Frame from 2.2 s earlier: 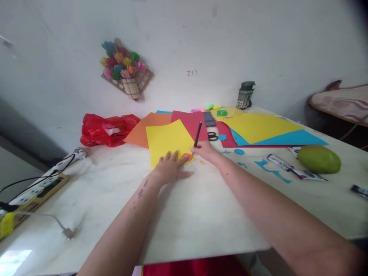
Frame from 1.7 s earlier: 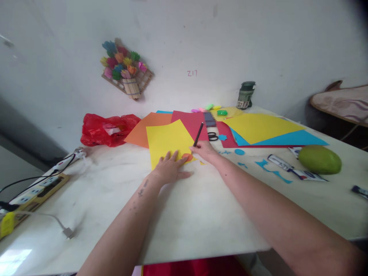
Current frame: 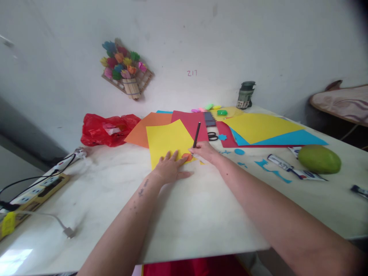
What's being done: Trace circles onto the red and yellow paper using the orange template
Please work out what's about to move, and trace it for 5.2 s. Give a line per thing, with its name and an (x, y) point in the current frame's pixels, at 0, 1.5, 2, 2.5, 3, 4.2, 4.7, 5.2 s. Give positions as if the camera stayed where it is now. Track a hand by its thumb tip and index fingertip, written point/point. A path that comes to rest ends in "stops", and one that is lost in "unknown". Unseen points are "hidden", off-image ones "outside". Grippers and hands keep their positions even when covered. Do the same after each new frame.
right hand: (190, 150)/(191, 151) (189, 152)/(190, 152) (190, 151)/(191, 152) (189, 149)/(188, 150) (186, 155)/(189, 157) stops

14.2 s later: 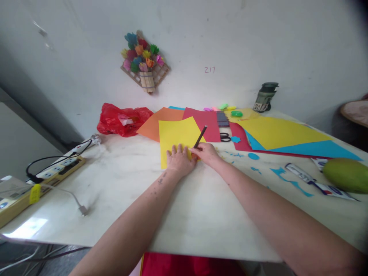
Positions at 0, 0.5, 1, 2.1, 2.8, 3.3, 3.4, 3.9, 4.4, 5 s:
black pencil: (200, 137) (200, 137) (203, 136) (201, 137) (202, 137) (203, 136) (204, 136) (206, 136) (218, 136) (217, 137)
orange circle template: (197, 156) (197, 156) (197, 156) (197, 156) (197, 156) (197, 156) (197, 156) (197, 156) (197, 156) (190, 149)
right hand: (190, 149)/(193, 151) (190, 149)/(193, 152) (192, 148)/(194, 151) (191, 148)/(193, 151) (192, 147)/(194, 151) (193, 147)/(194, 149) (193, 146)/(195, 149) (196, 143)/(197, 147) (210, 136)/(208, 136) (209, 137)/(206, 137)

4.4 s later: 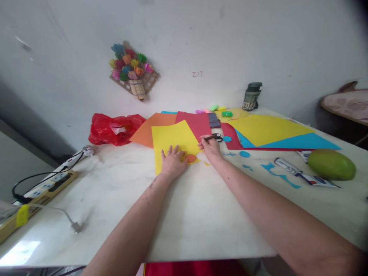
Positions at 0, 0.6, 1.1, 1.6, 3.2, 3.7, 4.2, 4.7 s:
black pencil: (209, 138) (209, 139) (211, 142) (198, 159) (199, 159) (199, 159) (197, 159) (196, 157)
orange circle template: (190, 159) (183, 153) (177, 151) (180, 159) (179, 162) stops
left hand: (189, 158)/(186, 154) (182, 153)/(178, 154) (177, 151)/(174, 153) (179, 158)/(175, 160) (180, 162)/(173, 160) (182, 162)/(174, 148) stops
right hand: (202, 138)/(200, 138) (201, 140)/(198, 139) (204, 138)/(201, 137) (191, 158)/(185, 153) stops

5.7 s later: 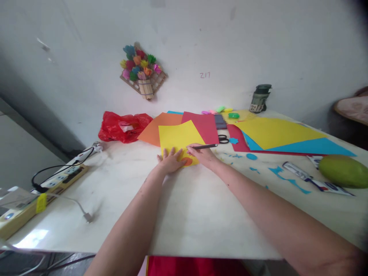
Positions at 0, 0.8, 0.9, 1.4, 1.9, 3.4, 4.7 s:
black pencil: (204, 146) (202, 149) (202, 149) (202, 149) (203, 149) (205, 143) (197, 141)

